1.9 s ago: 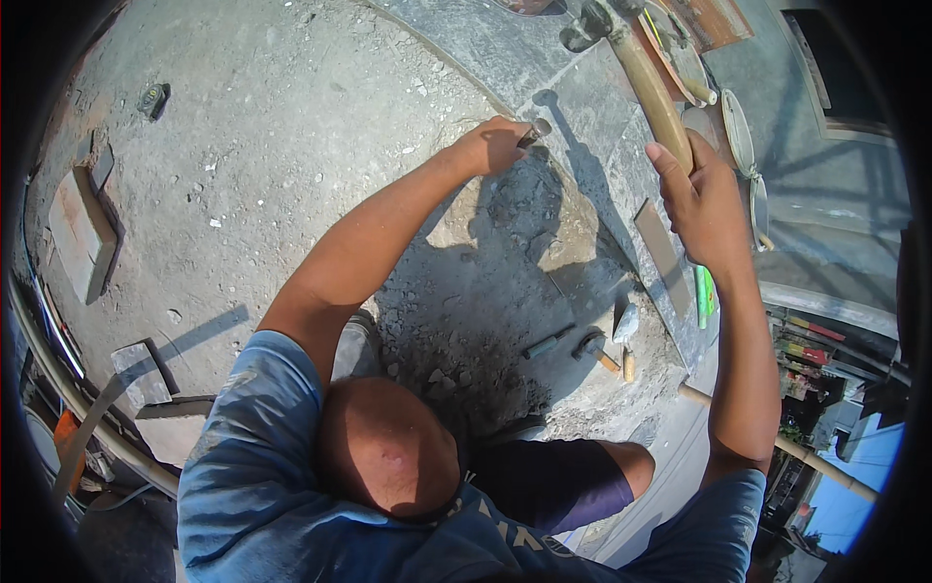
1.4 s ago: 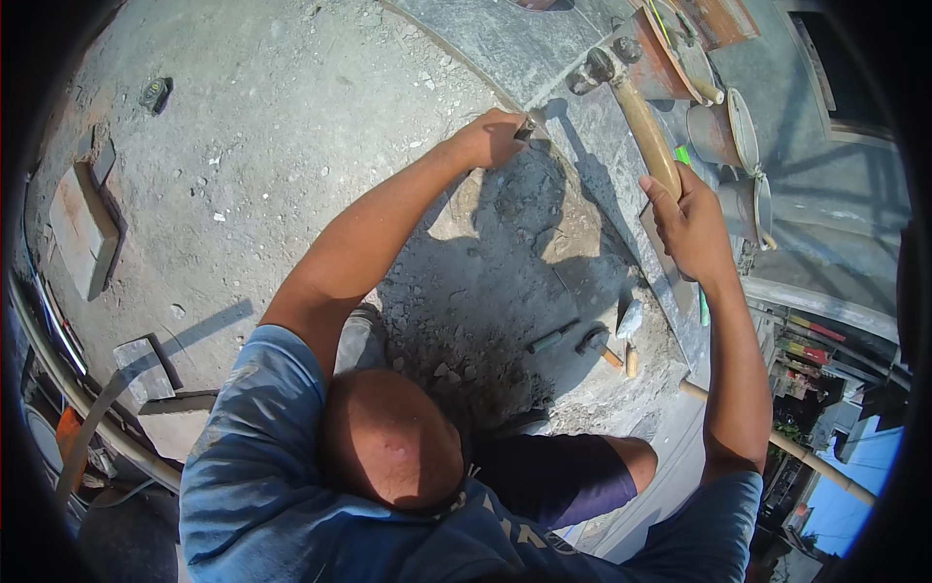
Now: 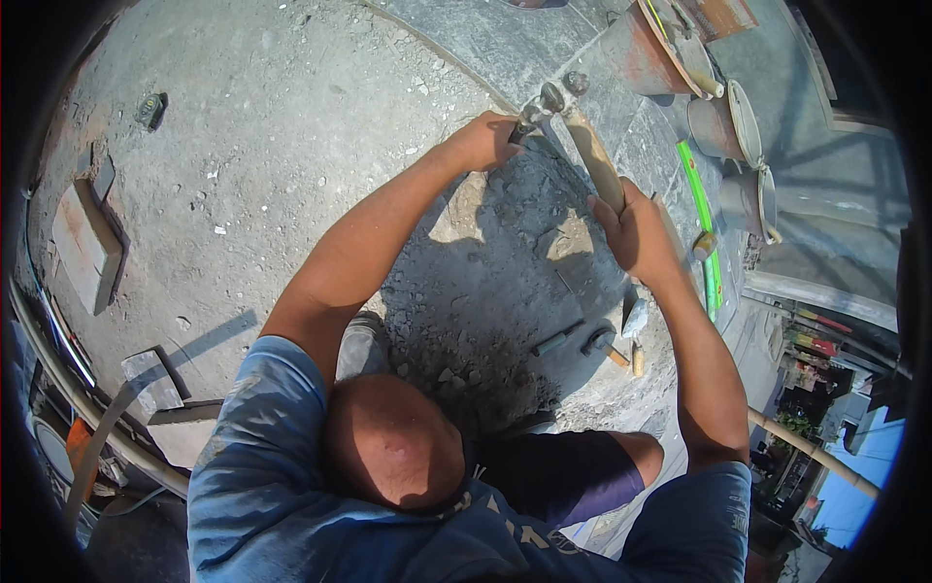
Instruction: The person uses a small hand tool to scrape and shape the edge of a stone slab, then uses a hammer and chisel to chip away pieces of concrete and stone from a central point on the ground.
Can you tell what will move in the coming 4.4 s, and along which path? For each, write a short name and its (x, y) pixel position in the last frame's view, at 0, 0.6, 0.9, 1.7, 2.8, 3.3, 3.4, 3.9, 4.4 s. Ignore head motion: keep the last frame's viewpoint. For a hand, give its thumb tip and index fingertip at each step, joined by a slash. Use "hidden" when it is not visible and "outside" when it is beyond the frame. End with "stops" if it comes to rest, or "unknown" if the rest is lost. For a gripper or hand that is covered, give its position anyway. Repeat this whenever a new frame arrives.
large ball-peen hammer with wooden handle: (591, 157) (612, 147) (845, 147) (668, 114) (635, 171) (724, 169) (744, 158) (658, 132) (635, 156)
steel chisel: (520, 130) (513, 133) (504, 133) (505, 135) (449, 135) (499, 143) (504, 145) (508, 139) (501, 135)
left hand: (520, 148)/(510, 139) (519, 152)/(510, 145) (512, 148)/(505, 140) (507, 151)/(499, 139) (460, 134)/(458, 136) (510, 155)/(502, 145) (514, 158)/(506, 147) (510, 154)/(502, 143) (506, 151)/(497, 144)
right hand: (625, 184)/(637, 182) (620, 185)/(634, 192) (771, 114)/(754, 132) (654, 165)/(662, 176) (616, 219)/(626, 226) (687, 212)/(685, 227) (707, 198)/(705, 215) (657, 173)/(666, 188) (638, 200)/(649, 207)

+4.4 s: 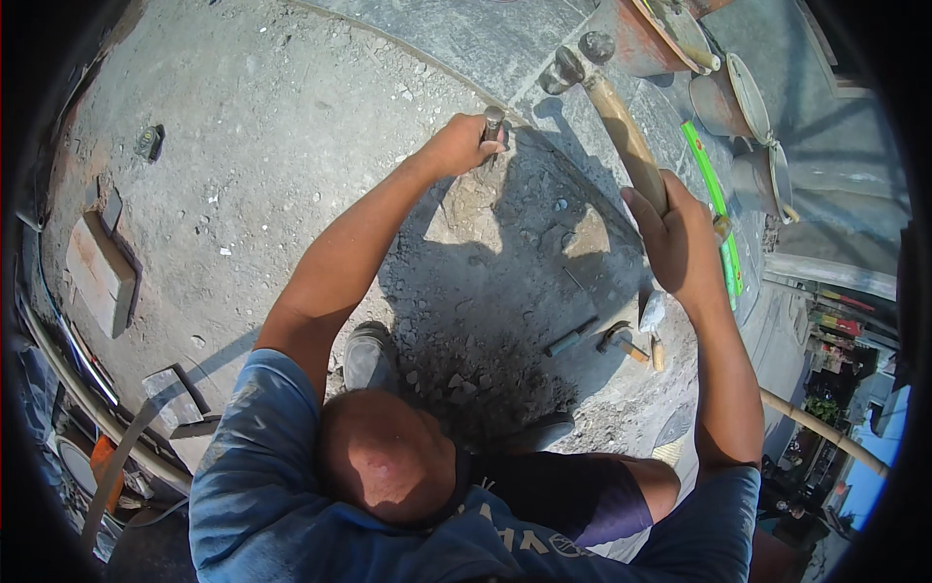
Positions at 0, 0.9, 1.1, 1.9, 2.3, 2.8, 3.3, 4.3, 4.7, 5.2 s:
large ball-peen hammer with wooden handle: (623, 138) (692, 257) (700, 261) (722, 284) (708, 316) (675, 315) (702, 310) (657, 312) (628, 310) (597, 301)
steel chisel: (491, 133) (441, 141) (478, 159) (507, 124) (510, 151) (564, 253) (531, 229) (511, 221) stops
left hand: (498, 148)/(487, 142) (449, 137)/(448, 136) (485, 171)/(486, 167) (516, 138)/(517, 133) (543, 131)/(533, 140) (575, 259)/(559, 256) (545, 242)/(553, 233) (523, 234)/(528, 223) stops
right hand: (630, 187)/(645, 193) (670, 294)/(670, 302) (677, 299)/(676, 310) (695, 323)/(690, 328) (690, 352)/(681, 356) (652, 338)/(642, 341) (678, 319)/(669, 315) (632, 314)/(622, 320) (608, 316)/(600, 323) (579, 316)/(573, 325)

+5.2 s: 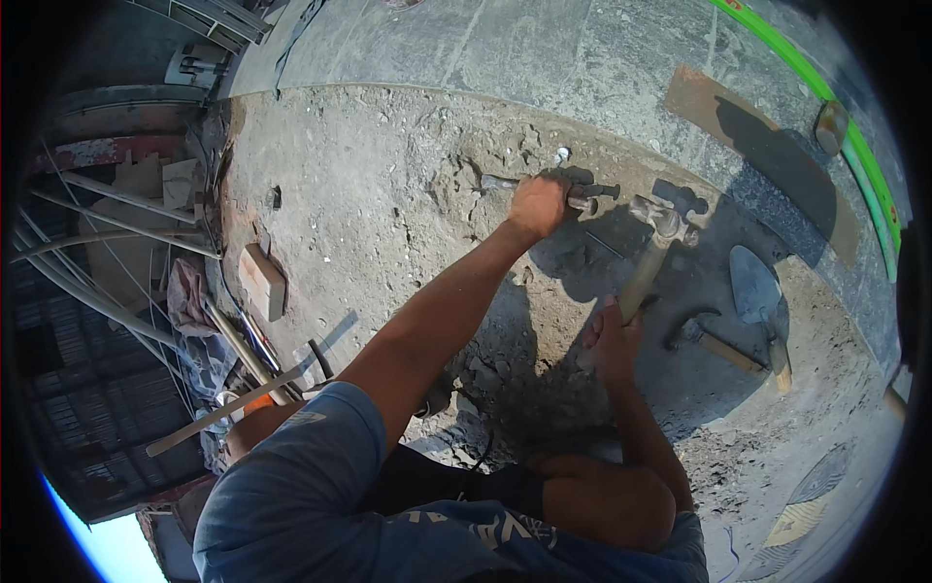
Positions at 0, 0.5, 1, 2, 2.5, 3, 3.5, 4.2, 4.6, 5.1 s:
large ball-peen hammer with wooden handle: (644, 274) (622, 265) (650, 265) (669, 332) (700, 358) (733, 371) (725, 342) (687, 296) (678, 282) (711, 319)
steel chisel: (536, 191) (530, 195) (526, 193) (524, 212) (504, 221) (533, 217) (589, 180) (576, 177) stops
left hand: (561, 202)/(563, 195) (558, 198)/(559, 189) (547, 198)/(549, 190) (567, 244)/(546, 232) (541, 233)/(527, 225) (578, 233)/(558, 229) (617, 204)/(617, 189) (616, 190)/(601, 184) (610, 185)/(600, 178) (611, 195)/(600, 181)
right hand: (609, 296)/(606, 309) (601, 295)/(601, 312) (616, 290)/(615, 301) (646, 361)/(646, 374) (666, 383)/(665, 391) (690, 387)/(691, 387) (680, 345)/(681, 345) (641, 309)/(641, 317) (637, 299)/(638, 306) (655, 309)/(651, 319)

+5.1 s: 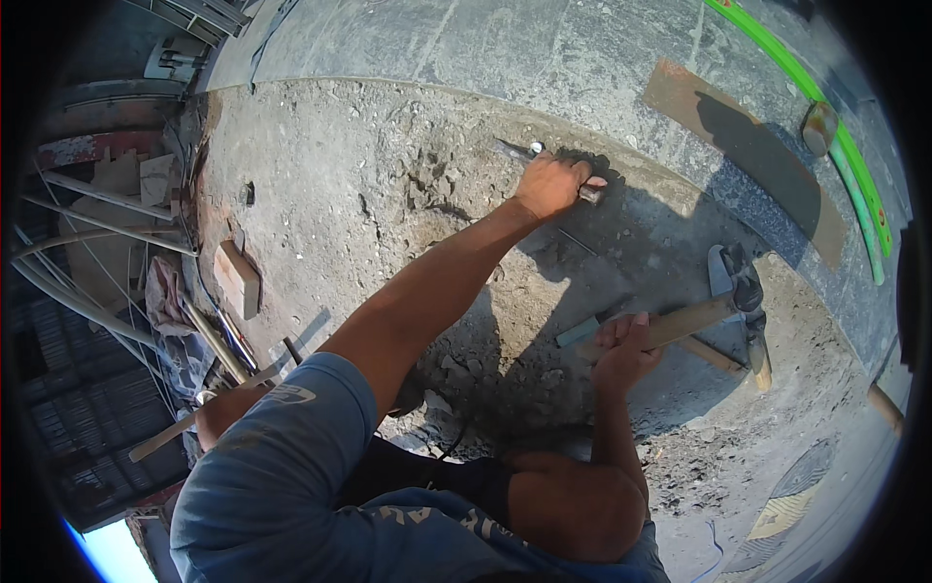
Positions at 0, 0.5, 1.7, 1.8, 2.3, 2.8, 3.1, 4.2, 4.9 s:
large ball-peen hammer with wooden handle: (687, 319) (607, 266) (774, 354) (804, 364) outside (134, 19) (451, 123) hidden (449, 122)
steel chisel: (549, 171) (539, 168) (518, 163) (496, 128) (440, 85) (452, 71) (462, 79) (449, 84) (467, 82)
left hand: (586, 190)/(575, 176) (572, 184)/(570, 175) (523, 169)/(526, 147) (503, 146)/(501, 127) (449, 103)/(450, 89) (462, 90)/(462, 79) (473, 91)/(468, 84) (461, 97)/(462, 89) (479, 94)/(484, 85)
right hand: (630, 308)/(625, 318) (597, 286)/(596, 298) (720, 358)/(710, 370) (739, 372)/(728, 379) (421, 193)/(513, 132) (239, 64)/(294, 77) (452, 180)/(481, 178) (201, 30)/(248, 39) (442, 160)/(482, 161)

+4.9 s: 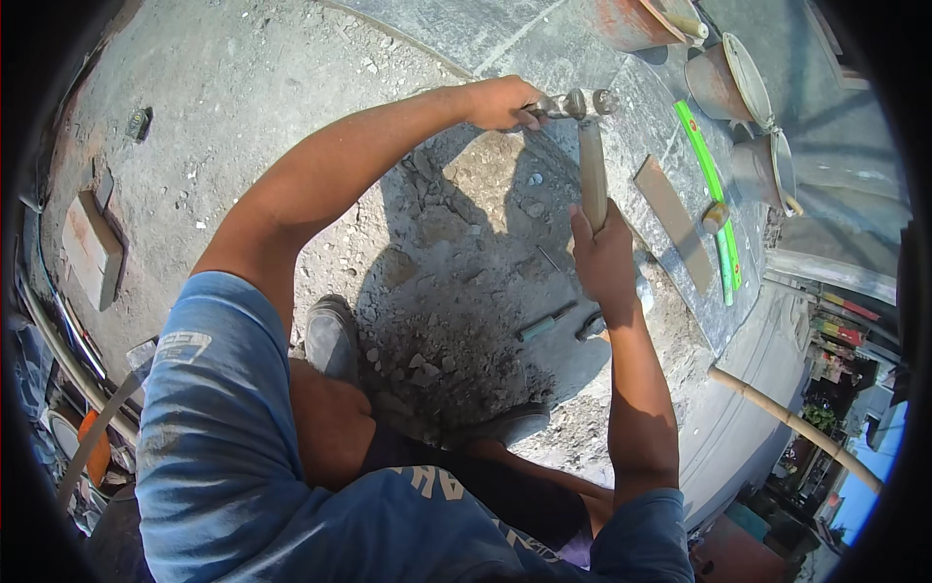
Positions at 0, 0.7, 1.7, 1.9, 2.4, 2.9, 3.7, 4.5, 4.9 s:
large ball-peen hammer with wooden handle: (593, 172) (773, 125) (576, 191) (716, 156) (829, 201) (803, 188) (638, 179) (604, 195) (778, 217)
steel chisel: (529, 111) (511, 100) (524, 121) (518, 119) (518, 112) (523, 122) (551, 137) (538, 132) (546, 126)
left hand: (538, 127)/(542, 120) (518, 118)/(523, 111) (525, 133)/(532, 132) (517, 127)/(530, 129) (523, 129)/(529, 126) (528, 135)/(530, 134) (557, 150)/(559, 143) (546, 144)/(549, 137) (557, 142)/(557, 134)
right hand: (587, 200)/(600, 208) (709, 132)/(692, 159) (573, 230)/(588, 236) (656, 185)/(656, 203) (760, 168)/(731, 193) (751, 193)/(733, 210) (621, 222)/(628, 229) (601, 217)/(610, 226) (725, 236)/(713, 252)

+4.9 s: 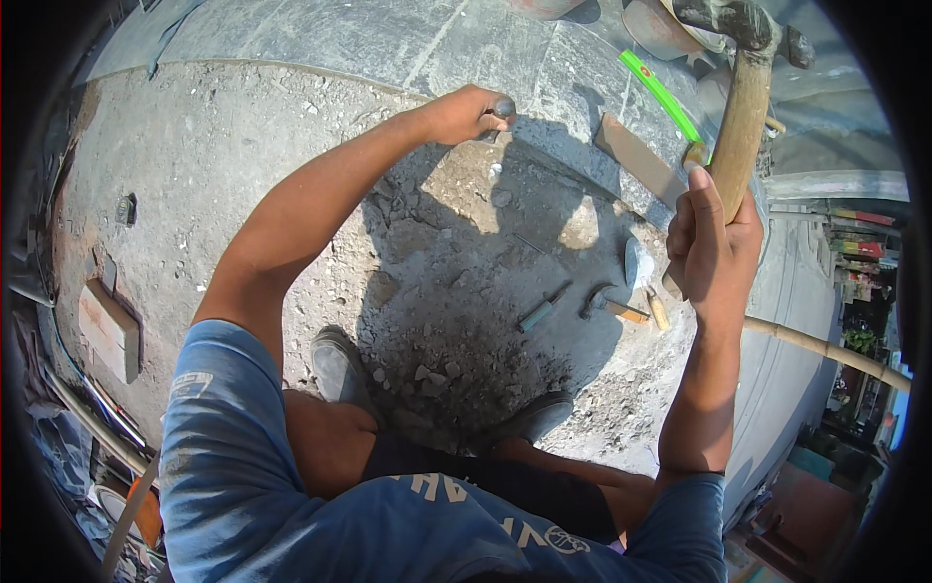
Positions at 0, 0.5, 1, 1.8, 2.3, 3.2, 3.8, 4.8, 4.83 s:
large ball-peen hammer with wooden handle: (740, 131) (622, 127) (610, 136) (611, 281) (490, 368) (437, 310) (249, 207) stops
steel chisel: (497, 115) (505, 134) (497, 127) (497, 139) (459, 314) (352, 297) (246, 220) (340, 222) (347, 229)
small hand tool with teal handle: (543, 308) (543, 308) (543, 308) (543, 308) (543, 308) (543, 308) (579, 293) (571, 285) (571, 285)
left hand: (510, 128)/(510, 120) (511, 139)/(514, 131) (506, 138)/(508, 130) (506, 134)/(504, 135) (468, 319)/(458, 307) (397, 337)/(400, 305) (252, 234)/(242, 222) (371, 205)/(389, 178) (375, 216)/(391, 190)
right hand: (687, 171)/(682, 194) (601, 181)/(611, 189) (596, 188)/(605, 192) (603, 322)/(604, 327) (524, 343)/(525, 336) (563, 329)/(573, 312) (570, 308)/(575, 292) (397, 245)/(406, 227) (398, 258)/(404, 240)

